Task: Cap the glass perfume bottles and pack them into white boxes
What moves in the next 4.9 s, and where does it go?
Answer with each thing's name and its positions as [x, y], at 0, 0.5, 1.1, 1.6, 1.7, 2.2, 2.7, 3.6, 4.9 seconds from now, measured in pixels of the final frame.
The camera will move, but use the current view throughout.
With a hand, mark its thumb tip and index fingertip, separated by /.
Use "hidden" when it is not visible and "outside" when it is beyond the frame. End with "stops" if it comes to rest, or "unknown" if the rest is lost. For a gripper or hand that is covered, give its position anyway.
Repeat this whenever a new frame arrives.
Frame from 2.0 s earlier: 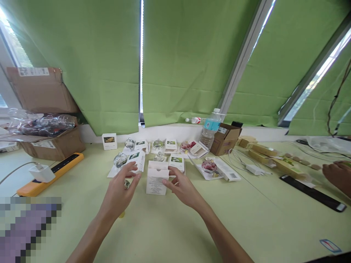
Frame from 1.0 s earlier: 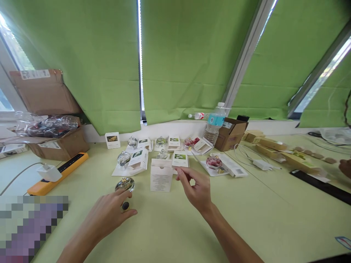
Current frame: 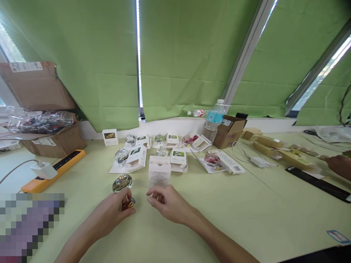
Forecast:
round glass perfume bottle: [122, 183] [122, 183] [122, 183] [122, 183] [122, 183] [122, 183] [122, 183] [127, 189] [140, 200]
gold perfume cap: [130, 204] [132, 201] [133, 200] [130, 197] [129, 198] [129, 200] [144, 214] stops
small gold spray nozzle: hidden hidden hidden [141, 205] [141, 205] [141, 205] [140, 203] [144, 197] [145, 190]
left hand: [133, 207]/[129, 208] [136, 203]/[132, 207] [137, 203]/[136, 203] [133, 200]/[133, 199] [131, 201]/[132, 201] [134, 202]/[135, 193] [117, 181]/[115, 178] [126, 193]/[130, 188] [139, 206]/[145, 199]
right hand: [152, 199]/[148, 199] [147, 205]/[144, 208] [147, 205]/[142, 207] [146, 205]/[144, 203] [146, 206]/[143, 202] [147, 207]/[142, 204] [144, 207]/[139, 203] [143, 200]/[142, 197] [149, 193]/[144, 187]

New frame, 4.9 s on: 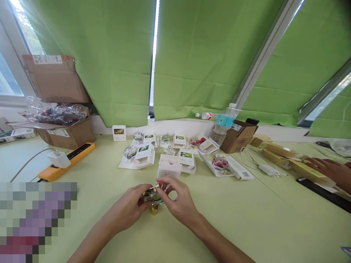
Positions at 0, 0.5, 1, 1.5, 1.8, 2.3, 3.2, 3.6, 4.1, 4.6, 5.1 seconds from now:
right hand: [160, 190]/[156, 183] [160, 191]/[152, 185] [158, 191]/[152, 188] [158, 191]/[150, 190] [158, 190]/[152, 192] [158, 191]/[152, 193] [158, 191]/[152, 192] [159, 192]/[153, 192] [159, 192]/[152, 185] [159, 191]/[152, 189] [158, 191]/[152, 192]

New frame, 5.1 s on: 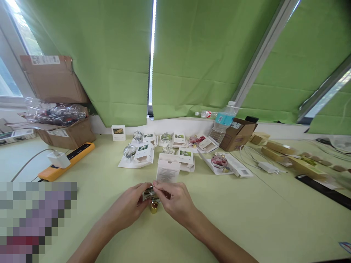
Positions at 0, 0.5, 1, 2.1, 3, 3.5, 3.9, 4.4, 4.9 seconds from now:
gold perfume cap: [154, 207] [154, 207] [154, 207] [154, 207] [155, 205] [157, 180] [154, 181] stops
right hand: [157, 189]/[151, 191] [158, 189]/[151, 188] [158, 190]/[151, 182] [167, 185]/[163, 182] [157, 211]/[153, 205] [162, 182]/[161, 175] [156, 185]/[152, 177] [156, 187]/[149, 182] [155, 190]/[150, 185]

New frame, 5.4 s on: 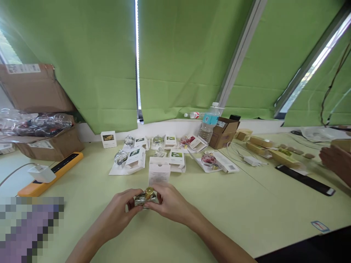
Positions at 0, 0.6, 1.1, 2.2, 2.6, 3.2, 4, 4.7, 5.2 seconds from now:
round glass perfume bottle: [146, 199] [152, 198] [169, 164] [162, 170] [161, 170] [161, 172] [160, 174] stops
gold perfume cap: [149, 193] [154, 189] [185, 160] [177, 167] [176, 169] [172, 169] [168, 173] hidden hidden
white perfume box: [160, 173] [160, 173] [161, 177] [161, 182] stops
left hand: [142, 204]/[146, 201] [146, 202]/[148, 190] [155, 174]/[155, 162] [156, 179]/[158, 174] [157, 178]/[155, 173] [157, 180]/[156, 174] [158, 181]/[158, 172] stops
right hand: [147, 205]/[151, 200] [153, 202]/[160, 199] [178, 167]/[177, 160] [172, 174]/[170, 164] [170, 176]/[168, 166] [168, 176]/[165, 168] [168, 180]/[165, 168] [165, 180]/[163, 181] [167, 178]/[162, 178]

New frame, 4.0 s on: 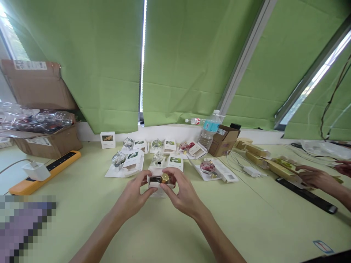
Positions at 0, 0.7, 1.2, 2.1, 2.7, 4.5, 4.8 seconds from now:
white perfume box: [159, 188] [156, 188] [157, 188] [158, 188] [158, 186] [139, 185] [139, 185]
left hand: [155, 186]/[155, 177] [156, 188]/[156, 178] [156, 188]/[157, 177] [156, 188]/[158, 173] [154, 185]/[154, 177] [133, 179]/[136, 176] [133, 177]/[137, 176]
right hand: [165, 186]/[162, 174] [162, 186]/[159, 187] [164, 184]/[159, 184] [164, 184]/[159, 184] [167, 179]/[163, 170] [144, 218]/[135, 217] [162, 167]/[159, 169]

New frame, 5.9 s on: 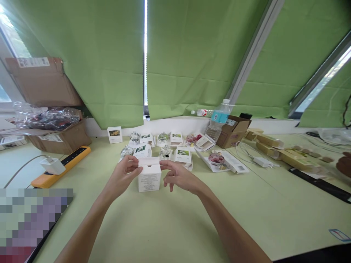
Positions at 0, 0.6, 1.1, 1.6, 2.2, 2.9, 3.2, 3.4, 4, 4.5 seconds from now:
left hand: [143, 166]/[139, 165] [145, 167]/[148, 167] [145, 167]/[147, 166] [143, 167]/[147, 164] [144, 165]/[144, 172] [143, 168]/[148, 168] [144, 168]/[146, 161] [144, 168]/[147, 162] [145, 170]/[148, 164] [144, 169]/[148, 165]
right hand: [165, 181]/[157, 165] [155, 179]/[153, 174] [156, 186]/[153, 177] [156, 186]/[154, 179] [155, 185]/[158, 187] [157, 168]/[155, 172] [159, 168]/[156, 163] [159, 169]/[156, 161] [159, 170]/[156, 165] [161, 171]/[155, 167]

